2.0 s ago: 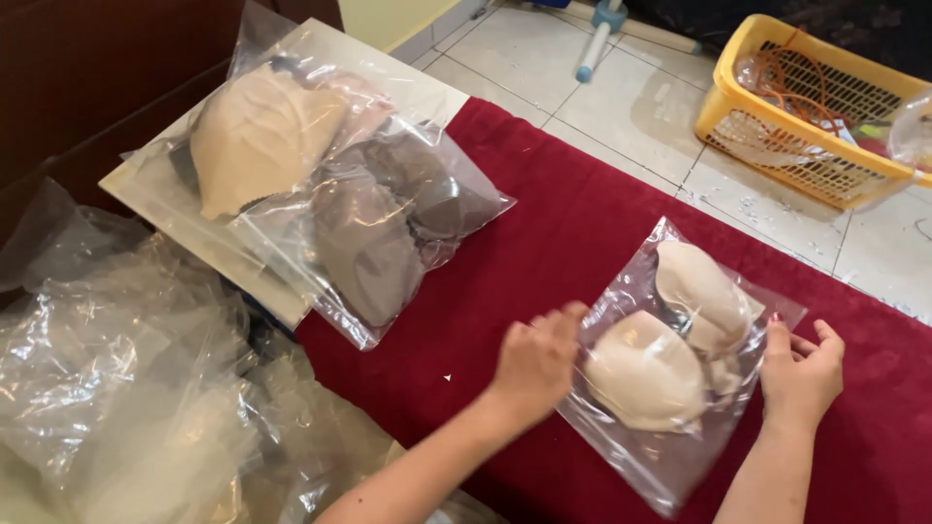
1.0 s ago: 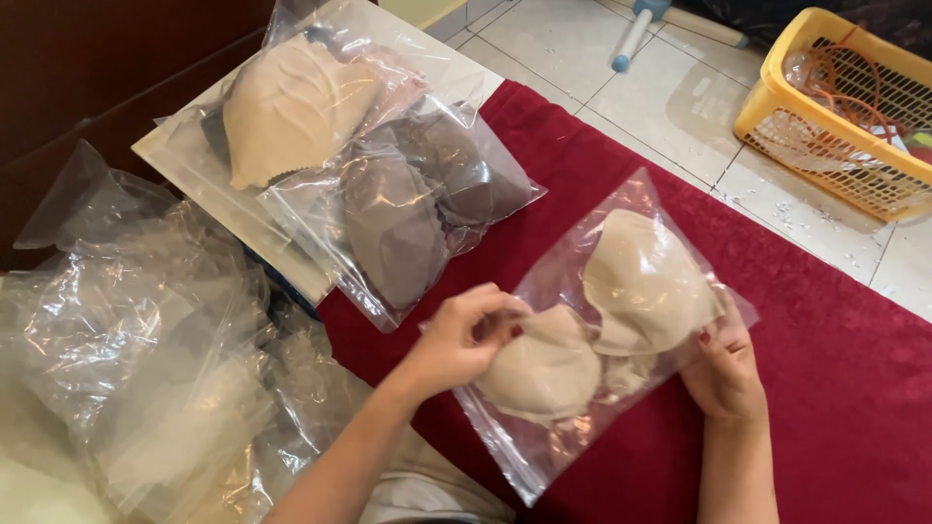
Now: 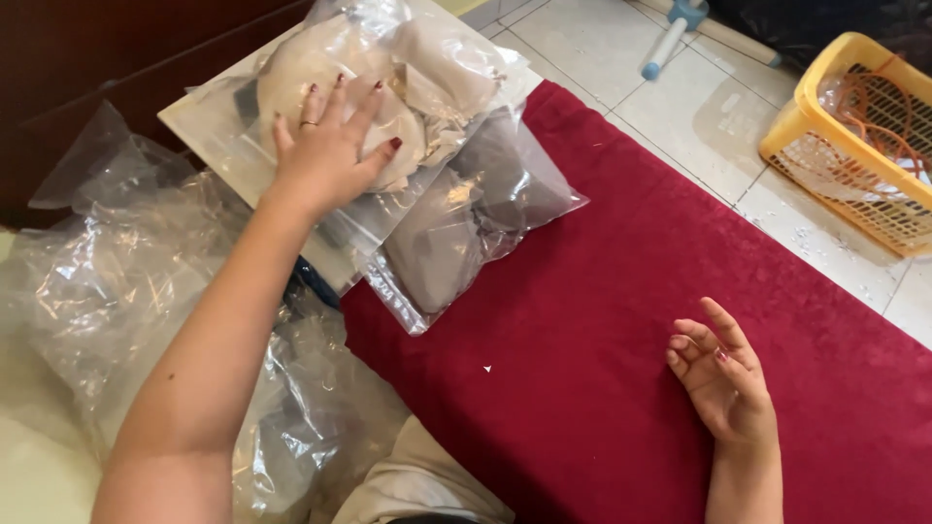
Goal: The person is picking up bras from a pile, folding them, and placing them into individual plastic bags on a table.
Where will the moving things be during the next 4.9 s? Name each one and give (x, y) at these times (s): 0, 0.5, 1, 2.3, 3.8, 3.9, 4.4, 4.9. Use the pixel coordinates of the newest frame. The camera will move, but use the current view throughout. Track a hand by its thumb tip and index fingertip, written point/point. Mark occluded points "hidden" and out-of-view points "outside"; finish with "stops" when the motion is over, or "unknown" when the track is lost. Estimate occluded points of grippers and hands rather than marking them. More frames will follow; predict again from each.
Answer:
beige bra in clear zip bag: (382, 105) (395, 121) stops
clear plastic zip bag: hidden hidden (202, 397) (554, 453) (632, 417) (639, 406) (653, 420) (696, 399)
left hand: (396, 135)/(375, 69) (353, 166)/(318, 102) (255, 326)/(202, 299) (655, 335)/(661, 342) (728, 506)/(736, 523) outside (692, 407)/(717, 389) (729, 391)/(750, 324)
right hand: (717, 358)/(706, 303) (719, 358)/(703, 300) (747, 322)/(726, 304) (729, 344)/(723, 295) (692, 367)/(687, 346) (703, 351)/(706, 341) (767, 352)/(796, 335) (751, 336)/(796, 311)

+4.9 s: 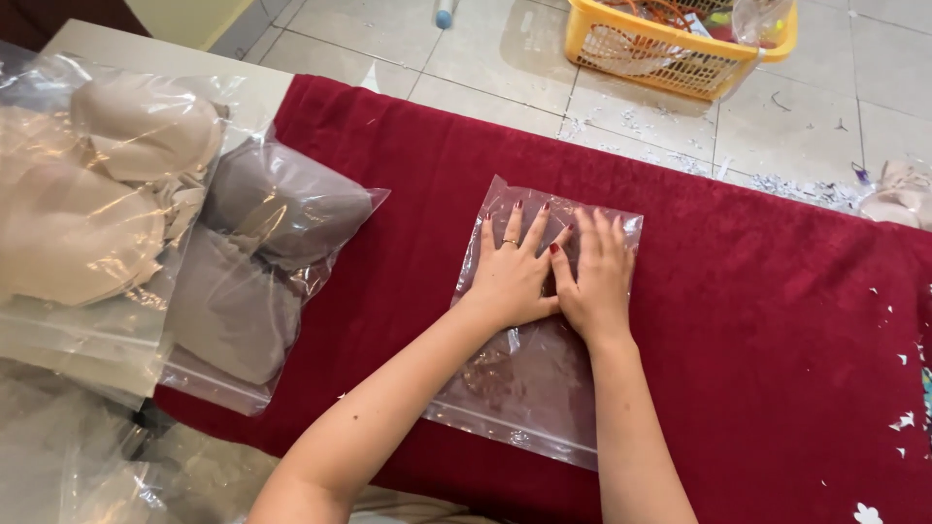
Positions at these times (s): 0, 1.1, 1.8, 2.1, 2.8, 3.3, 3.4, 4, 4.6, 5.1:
clear plastic zip bag: (536, 327) (532, 323) (531, 320) (556, 322) (554, 324) (538, 303) stops
left hand: (566, 303)/(564, 235) (547, 266)/(538, 209) (529, 238)/(515, 193) (538, 253)/(551, 226) (565, 303)/(584, 267) (577, 301)/(578, 248) (577, 299)/(575, 247) (568, 293)/(566, 240) (571, 290)/(568, 237) (553, 290)/(556, 241)
right hand: (561, 248)/(586, 209) (562, 247)/(584, 213) (547, 337)/(569, 290) (563, 361)/(590, 316) (609, 422)/(632, 375) outside outside outside outside unknown

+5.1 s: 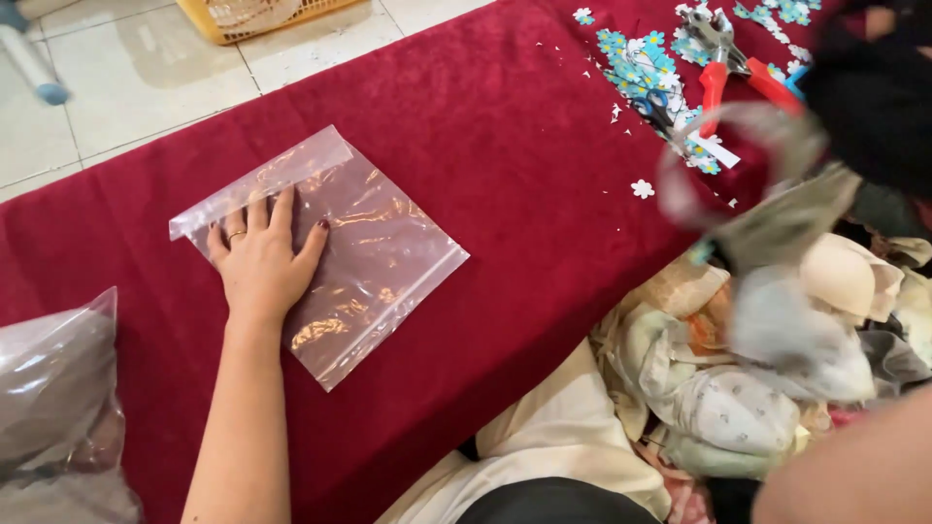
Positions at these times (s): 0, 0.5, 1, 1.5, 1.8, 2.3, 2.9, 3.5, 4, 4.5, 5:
clear plastic zip bag: (332, 255) (332, 255) (332, 255) (332, 255) (332, 255) (332, 255) (336, 274) (255, 263) (258, 251) (252, 244) (264, 258)
black bra: (773, 296) (681, 245) (523, 157) (666, 148) (468, 273) (445, 307) (458, 326) (358, 223) (321, 213) (338, 181) (374, 187)
left hand: (319, 231)/(286, 192) (309, 230)/(276, 192) (311, 228)/(279, 191) (303, 225)/(271, 188) (301, 227)/(269, 191) (299, 227)/(268, 194) (333, 262)/(349, 240) (267, 214)/(245, 202) (210, 215)/(194, 206) (202, 200)/(189, 196) (209, 212)/(190, 193)

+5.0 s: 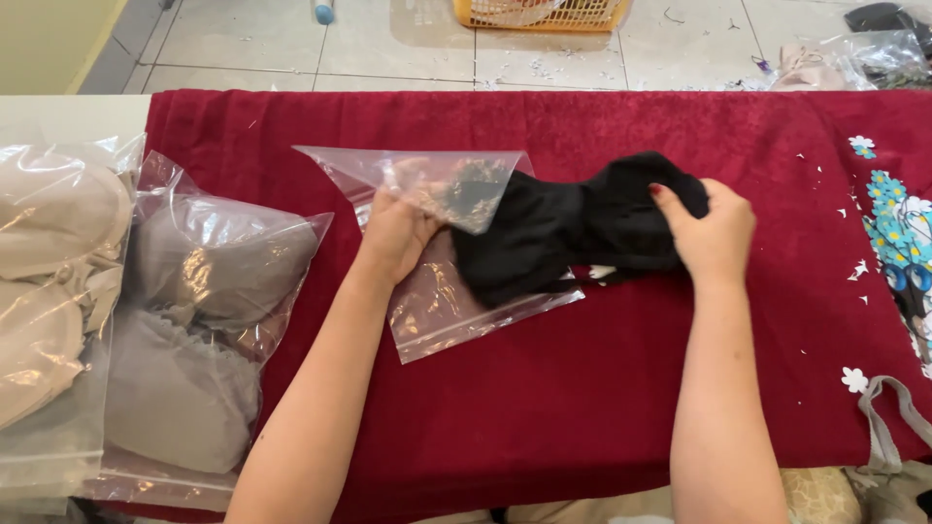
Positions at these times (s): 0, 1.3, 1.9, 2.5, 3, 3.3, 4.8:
clear plastic zip bag: (444, 240) (422, 237) (448, 219) (436, 229) (431, 239) (430, 232) (523, 248)
black bra: (568, 226) (625, 224) (635, 223) (635, 221) (609, 263) (610, 275) (597, 253)
left hand: (429, 183)/(425, 162) (481, 247)/(449, 184) (479, 257)/(465, 195) (464, 207)/(441, 204) (454, 205)/(424, 225) (429, 207)/(420, 202) (485, 250)/(504, 239)
right hand: (656, 192)/(675, 200) (540, 219)/(551, 164) (543, 198)/(561, 189) (546, 204)/(558, 196) (513, 274)/(515, 256) (526, 288)/(524, 272) (509, 217)/(516, 208)

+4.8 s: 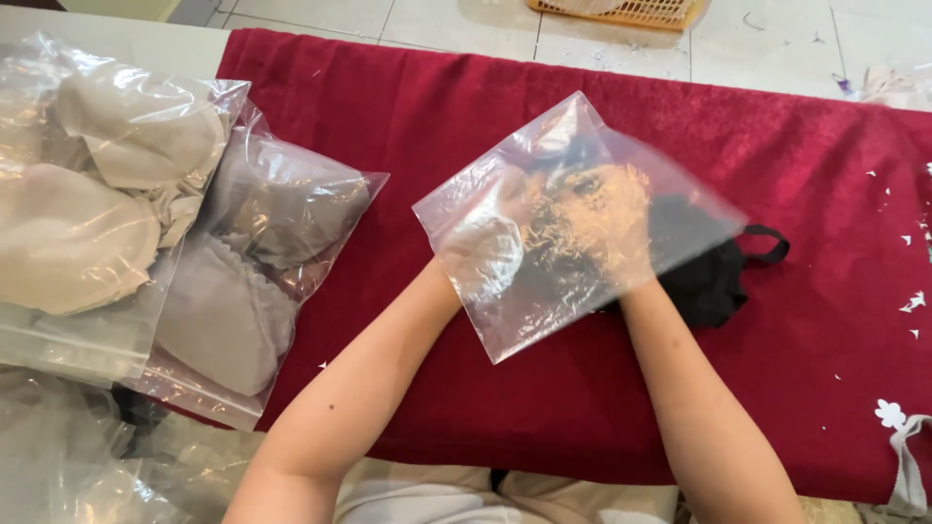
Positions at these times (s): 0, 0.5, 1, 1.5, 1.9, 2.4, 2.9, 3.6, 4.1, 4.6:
clear plastic zip bag: (561, 221) (558, 227) (544, 190) (539, 183) (534, 180) (568, 179) (581, 174) (637, 194) (592, 187) (597, 181)
black bra: (633, 240) (620, 246) (610, 228) (601, 219) (592, 214) (609, 213) (608, 207) (639, 220) (615, 209) (624, 199)
left hand: (521, 224)/(542, 215) (548, 193)/(547, 192) (523, 173)/(517, 176) (494, 158)/(497, 155) (470, 178)/(480, 144) (518, 167)/(523, 151) (514, 180)/(517, 159) (558, 189)/(569, 185) (544, 188)/(543, 190) (552, 184)/(542, 198)
right hand: (551, 191)/(560, 183) (530, 213)/(529, 188) (578, 164)/(603, 135) (562, 170)/(599, 125) (563, 161)/(595, 125) (558, 172)/(581, 138) (571, 160)/(595, 149) (596, 177)/(622, 155) (580, 176)/(586, 148) (595, 186)/(615, 150)

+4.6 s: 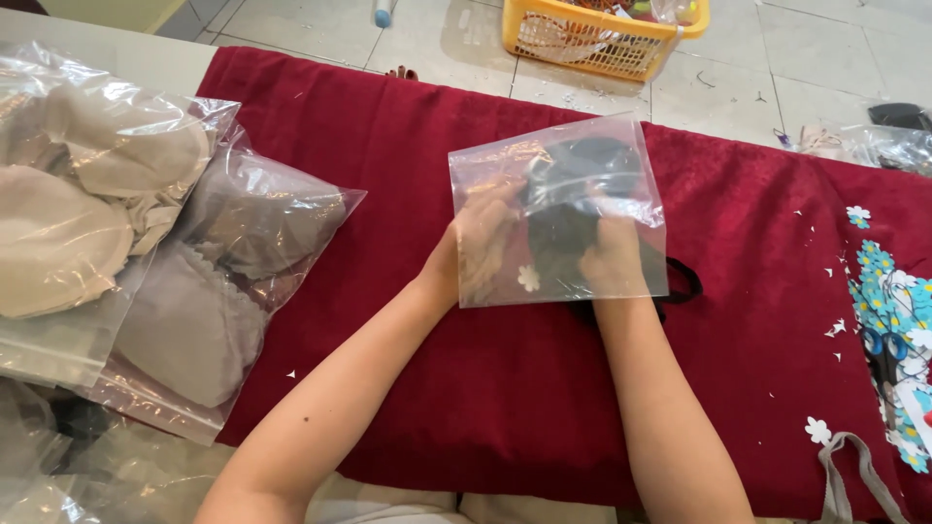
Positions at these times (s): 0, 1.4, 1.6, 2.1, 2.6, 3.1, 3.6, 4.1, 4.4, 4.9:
clear plastic zip bag: (561, 215) (592, 178) (591, 176) (567, 183) (530, 170) (472, 139) (444, 118) (500, 150) (509, 168) (530, 192)
black bra: (585, 233) (594, 216) (598, 214) (569, 223) (549, 207) (521, 200) (496, 188) (524, 187) (528, 201) (533, 203)
left hand: (518, 216)/(510, 228) (569, 288)/(571, 291) (575, 286)/(577, 283) (547, 236)/(531, 192) (525, 212)/(516, 202) (473, 167)/(465, 160) (449, 155)/(443, 149) (510, 199)/(503, 179) (521, 219)/(514, 188) (545, 258)/(537, 223)
right hand: (560, 220)/(578, 188) (569, 173)/(586, 164) (583, 174)/(593, 164) (585, 191)/(591, 170) (553, 193)/(564, 178) (574, 207)/(558, 196) (558, 250)/(555, 218) (556, 216)/(561, 200) (549, 212)/(559, 196) (556, 198)/(576, 177)

